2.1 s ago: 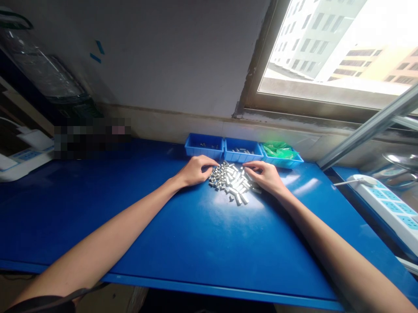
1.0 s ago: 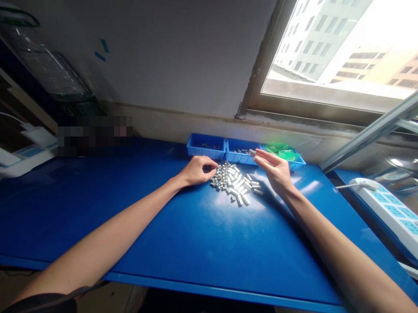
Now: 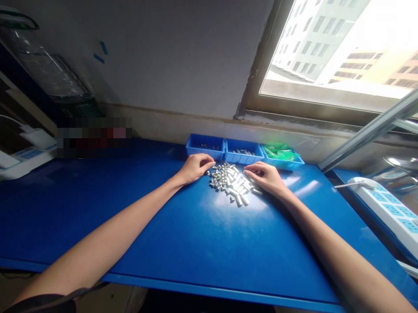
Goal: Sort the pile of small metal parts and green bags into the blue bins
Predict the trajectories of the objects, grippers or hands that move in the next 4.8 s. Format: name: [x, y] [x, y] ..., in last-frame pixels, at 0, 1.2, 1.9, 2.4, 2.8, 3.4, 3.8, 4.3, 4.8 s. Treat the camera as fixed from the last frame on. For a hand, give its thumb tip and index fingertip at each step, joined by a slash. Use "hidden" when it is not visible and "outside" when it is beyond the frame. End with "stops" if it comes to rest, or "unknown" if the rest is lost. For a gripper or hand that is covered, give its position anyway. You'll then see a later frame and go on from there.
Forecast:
short silver metal part: [214, 163] [211, 155] hidden hidden hidden hidden hidden hidden hidden
long silver metal spacer: hidden [245, 173] [250, 164] [250, 164] [249, 154] hidden hidden hidden hidden
short silver metal part: hidden hidden [215, 171] [214, 169] [213, 168] [208, 151] hidden hidden hidden
left hand: [215, 163]/[215, 165] [214, 155]/[211, 156] [215, 172]/[215, 171] [215, 169]/[212, 169] [214, 170]/[211, 171] [210, 153]/[208, 144] [211, 159]/[213, 156] [214, 169]/[220, 163] [215, 171]/[217, 169]
right hand: [246, 171]/[244, 171] [245, 172]/[245, 174] [250, 164]/[247, 165] [250, 166]/[250, 163] [252, 164]/[252, 153] [248, 168]/[246, 166] [245, 170]/[244, 167] [241, 174]/[235, 171] [241, 175]/[235, 171]

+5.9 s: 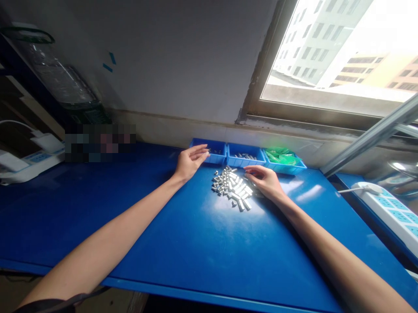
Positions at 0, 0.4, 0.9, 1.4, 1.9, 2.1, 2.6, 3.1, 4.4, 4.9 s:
long silver metal spacer: hidden [245, 173] [249, 166] hidden hidden hidden hidden hidden hidden hidden
long silver metal spacer: hidden hidden hidden hidden [251, 181] [250, 180] [251, 170] hidden hidden hidden
short silver metal part: hidden hidden hidden hidden hidden [217, 171] [217, 169] [217, 169] [210, 151] hidden
left hand: [211, 155]/[207, 148] [216, 172]/[223, 170] [217, 174]/[219, 173] [217, 173]/[218, 174] [218, 174]/[218, 174] [217, 174]/[218, 174] [217, 172]/[218, 172] [217, 171]/[218, 171] [210, 152]/[210, 145] [215, 175]/[231, 170]
right hand: [246, 175]/[244, 170] [245, 173]/[243, 170] [250, 168]/[251, 163] [254, 168]/[255, 169] [253, 184]/[249, 182] [252, 181]/[249, 181] [251, 169]/[252, 166] [251, 193]/[252, 173] [248, 177]/[245, 176] [248, 176]/[246, 175]

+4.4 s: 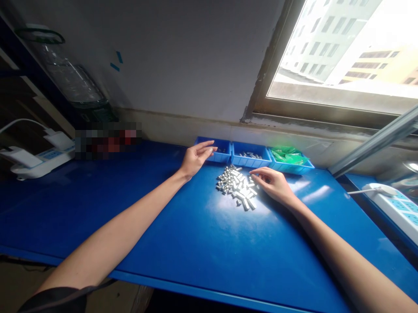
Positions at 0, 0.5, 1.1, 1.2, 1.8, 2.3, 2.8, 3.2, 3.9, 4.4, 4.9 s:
long silver metal spacer: hidden hidden hidden hidden [250, 173] [255, 165] hidden hidden hidden hidden hidden
short silver metal part: hidden hidden hidden hidden [220, 168] [221, 168] [222, 164] [218, 154] hidden hidden hidden
long silver metal spacer: hidden hidden hidden hidden hidden hidden hidden hidden [253, 173] [255, 156] hidden
left hand: [215, 150]/[215, 143] [219, 174]/[235, 168] [217, 172]/[230, 172] [217, 171]/[229, 172] [218, 167]/[225, 169] [220, 169]/[224, 169] [223, 165]/[220, 166] [219, 156]/[216, 143] [222, 169]/[225, 166] [223, 170]/[223, 169] [223, 170]/[220, 170]
right hand: [253, 175]/[249, 175] [253, 175]/[250, 173] [249, 175]/[246, 172] [249, 175]/[246, 171] [250, 173]/[250, 173] [255, 166]/[255, 165] [253, 170]/[252, 171] [251, 175]/[250, 175] [252, 175]/[253, 175] [259, 164]/[259, 153] [253, 170]/[252, 168]

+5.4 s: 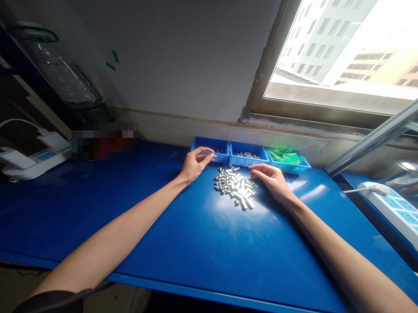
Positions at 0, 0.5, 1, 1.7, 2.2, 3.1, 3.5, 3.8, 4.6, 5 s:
long silver metal spacer: hidden hidden [249, 178] [249, 155] hidden hidden hidden hidden hidden hidden
long silver metal spacer: hidden hidden hidden hidden hidden hidden hidden hidden [253, 175] [255, 158]
left hand: [216, 156]/[213, 153] [221, 166]/[222, 166] [220, 172]/[225, 171] [224, 172]/[221, 170] [226, 170]/[219, 169] [215, 167]/[227, 164] [215, 167]/[225, 167] [216, 171]/[229, 169] [221, 172]/[225, 171] [220, 173]/[222, 172]
right hand: [251, 171]/[250, 169] [251, 179]/[249, 177] [248, 179]/[249, 179] [256, 165]/[254, 154] [250, 171]/[247, 169] [249, 177]/[236, 172] [247, 174]/[245, 174] [249, 173]/[246, 173] [250, 176]/[252, 177] [255, 162]/[254, 157]

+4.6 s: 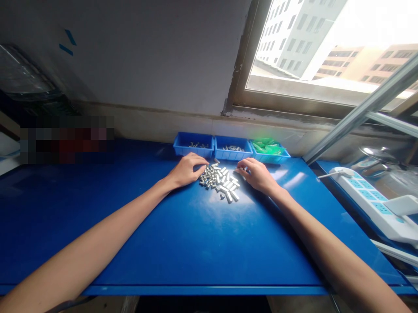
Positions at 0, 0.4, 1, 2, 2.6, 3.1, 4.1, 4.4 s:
long silver metal spacer: [238, 169] [238, 152] hidden hidden hidden hidden hidden hidden
short silver metal part: hidden [206, 167] [207, 164] [199, 147] hidden hidden hidden hidden
long silver metal spacer: hidden hidden hidden hidden [232, 164] [239, 147] hidden hidden
left hand: [206, 167]/[211, 166] [206, 168]/[208, 167] [208, 164]/[208, 165] [199, 148]/[199, 143] [205, 156]/[206, 159] [208, 169]/[214, 168] stops
right hand: [235, 169]/[237, 170] [239, 155]/[238, 151] [237, 162]/[235, 159] [222, 169]/[216, 162] [233, 165]/[232, 163] [238, 163]/[240, 143] [233, 166]/[229, 162] [233, 167]/[228, 163]

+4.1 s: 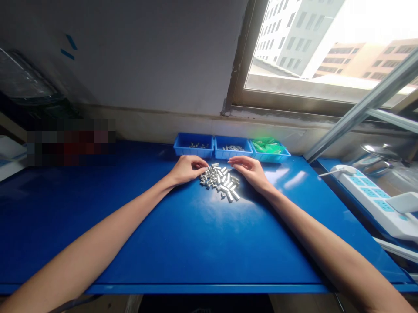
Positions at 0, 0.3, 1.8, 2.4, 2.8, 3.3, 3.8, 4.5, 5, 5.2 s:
long silver metal spacer: hidden hidden [231, 165] [237, 148] hidden hidden hidden hidden hidden hidden
short silver metal part: hidden hidden hidden [205, 171] [205, 161] [205, 162] [202, 147] hidden hidden hidden
left hand: [208, 169]/[210, 168] [208, 170]/[212, 169] [208, 165]/[209, 166] [204, 173]/[208, 171] [206, 163]/[206, 160] [206, 163]/[205, 161] [200, 152]/[198, 140] [207, 170]/[221, 165] [206, 167]/[216, 164] [207, 166]/[210, 167]
right hand: [233, 166]/[229, 162] [233, 167]/[229, 163] [229, 166]/[232, 163] [239, 161]/[240, 144] [230, 164]/[228, 164] [227, 170]/[225, 169] stops

